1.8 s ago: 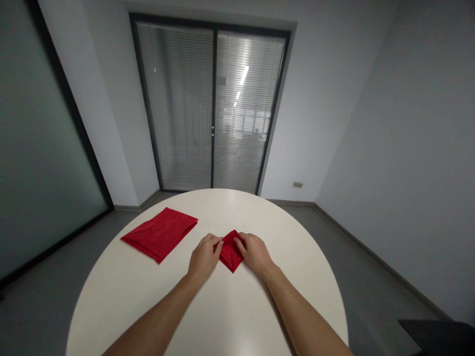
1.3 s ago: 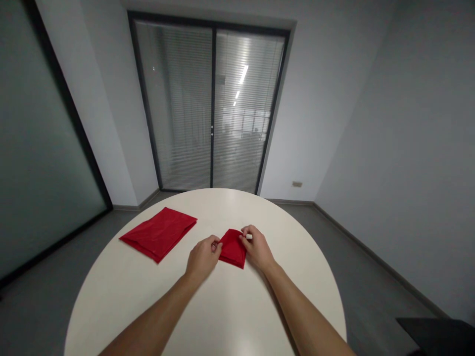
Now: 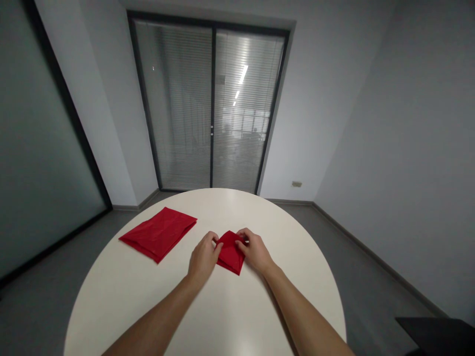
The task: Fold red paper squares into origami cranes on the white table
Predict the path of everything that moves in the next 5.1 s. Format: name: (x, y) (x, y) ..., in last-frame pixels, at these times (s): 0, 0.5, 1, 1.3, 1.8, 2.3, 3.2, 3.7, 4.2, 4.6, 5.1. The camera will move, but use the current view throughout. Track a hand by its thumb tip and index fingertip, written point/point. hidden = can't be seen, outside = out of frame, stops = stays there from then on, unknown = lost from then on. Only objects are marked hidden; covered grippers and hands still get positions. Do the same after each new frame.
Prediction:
small red origami paper: (232, 251) (229, 248) (226, 244) (228, 243) (228, 244) (230, 246) (230, 249) (231, 245) stops
left hand: (218, 243)/(218, 242) (217, 241)/(216, 236) (218, 241)/(218, 233) (219, 249)/(223, 242) (218, 249)/(225, 241) (222, 250)/(226, 243) (217, 248)/(217, 251) (221, 248)/(222, 226) (223, 251)/(227, 242) (221, 244)/(221, 235) (220, 245)/(221, 232)
right hand: (238, 242)/(236, 238) (234, 252)/(235, 251) (231, 258)/(229, 264) (234, 257)/(230, 255) (235, 258)/(229, 254) (239, 260)/(233, 259) (246, 257)/(236, 259) (240, 254)/(235, 251) (240, 253)/(236, 252) (242, 254)/(230, 253) (240, 256)/(225, 250)

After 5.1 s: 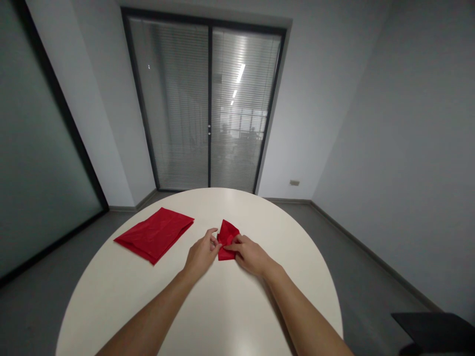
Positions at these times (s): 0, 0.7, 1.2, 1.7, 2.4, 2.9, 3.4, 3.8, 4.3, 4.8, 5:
small red origami paper: (228, 240) (230, 248) (229, 247) (230, 250) (229, 248) (232, 254) (234, 256) (233, 256) (230, 249) stops
left hand: (217, 244)/(218, 231) (217, 245)/(219, 244) (214, 246)/(218, 247) (222, 252)/(228, 248) (228, 260)/(230, 248) (227, 265)/(233, 253) (227, 268)/(235, 255) (227, 267)/(236, 255) (225, 263)/(233, 251) (222, 259)/(230, 251) (222, 259)/(230, 252)
right hand: (238, 254)/(222, 249) (239, 247)/(231, 246) (247, 247)/(234, 240) (239, 246)/(235, 241) (236, 255)/(229, 250) (236, 258)/(230, 240) (236, 249)/(228, 237) (234, 248)/(230, 234) (234, 250)/(230, 236) (234, 256)/(234, 235) (234, 256)/(234, 236)

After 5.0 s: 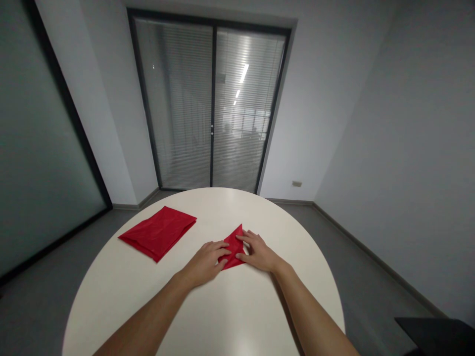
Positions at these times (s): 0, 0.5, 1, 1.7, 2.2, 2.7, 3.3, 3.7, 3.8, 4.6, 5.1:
small red origami paper: (233, 248) (233, 249) (232, 248) (229, 243) (229, 242) (232, 236) (230, 231) (231, 245) stops
left hand: (226, 259)/(233, 252) (228, 264)/(235, 255) (228, 263)/(234, 252) (222, 251)/(225, 252) (218, 246)/(224, 243) (215, 241)/(219, 240) (224, 234)/(221, 234) (221, 239)/(218, 239) (219, 243)/(218, 241) (224, 264)/(233, 251) (226, 259)/(231, 252)
right hand: (237, 257)/(237, 236) (237, 259)/(235, 241) (238, 265)/(233, 251) (239, 251)/(233, 250) (239, 246)/(234, 245) (248, 234)/(252, 216) (236, 236)/(235, 234) (237, 237)/(232, 235) (236, 239)/(233, 236) (237, 264)/(232, 250) (237, 266)/(232, 254)

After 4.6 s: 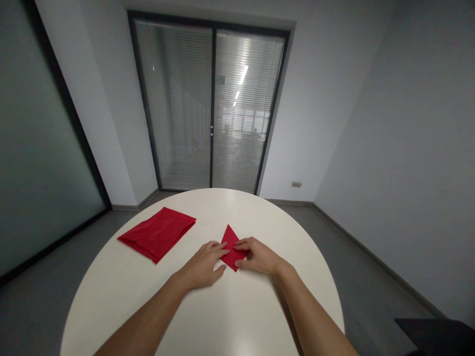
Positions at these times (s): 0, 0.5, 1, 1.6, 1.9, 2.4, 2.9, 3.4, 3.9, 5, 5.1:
left hand: (223, 265)/(232, 252) (225, 260)/(230, 253) (225, 260)/(229, 248) (217, 246)/(224, 245) (215, 249)/(220, 249) (217, 252)/(225, 246) (222, 251)/(225, 250) (219, 252)/(223, 251) (214, 249)/(217, 242) (219, 250)/(222, 247) (219, 249)/(222, 245)
right hand: (236, 265)/(231, 251) (236, 267)/(231, 255) (244, 252)/(238, 252) (243, 254)/(232, 244) (242, 253)/(231, 245) (240, 246)/(231, 243) (242, 248)/(231, 245) (241, 249)/(237, 247) (243, 242)/(245, 238) (234, 255)/(236, 259) (235, 255)/(235, 257)

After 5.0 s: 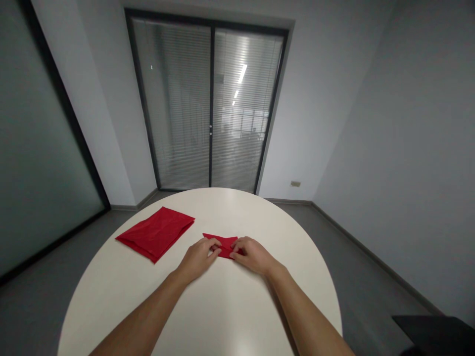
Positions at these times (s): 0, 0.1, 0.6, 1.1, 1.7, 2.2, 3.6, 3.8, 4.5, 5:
small red origami paper: (225, 246) (226, 246) (226, 246) (227, 244) (228, 246) (230, 244) (231, 242) (231, 244) (235, 248) (234, 248)
left hand: (218, 249)/(221, 247) (217, 249)/(221, 244) (222, 256)/(226, 259) (224, 258)/(227, 250) (216, 257)/(227, 250) (221, 257)/(229, 249) (221, 263)/(233, 255) (222, 266)/(234, 257) (228, 272)/(240, 261) (232, 274)/(238, 254)
right hand: (232, 255)/(234, 259) (233, 254)/(233, 257) (233, 258)/(229, 239) (235, 263)/(230, 260) (234, 261)/(227, 252) (237, 259)/(231, 253) (233, 252)/(231, 238) (235, 249)/(233, 236) (240, 247)/(236, 226) (240, 248)/(228, 242)

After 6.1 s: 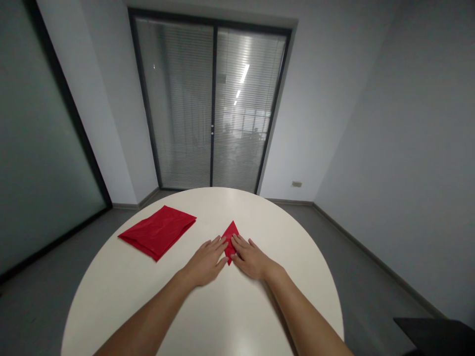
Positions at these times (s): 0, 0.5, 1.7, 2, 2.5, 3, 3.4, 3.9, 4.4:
left hand: (226, 259)/(231, 243) (225, 256)/(225, 240) (223, 254)/(227, 244) (225, 257)/(230, 248) (226, 255)/(231, 244) (228, 259)/(227, 239) (227, 259)/(226, 238) (226, 252)/(224, 231) (225, 247)/(224, 239)
right hand: (232, 256)/(229, 239) (230, 258)/(229, 240) (235, 253)/(232, 231) (232, 250)/(227, 237) (234, 256)/(228, 231) (237, 259)/(231, 244) (240, 252)/(233, 254) (241, 247)/(238, 246) (237, 249)/(237, 248)

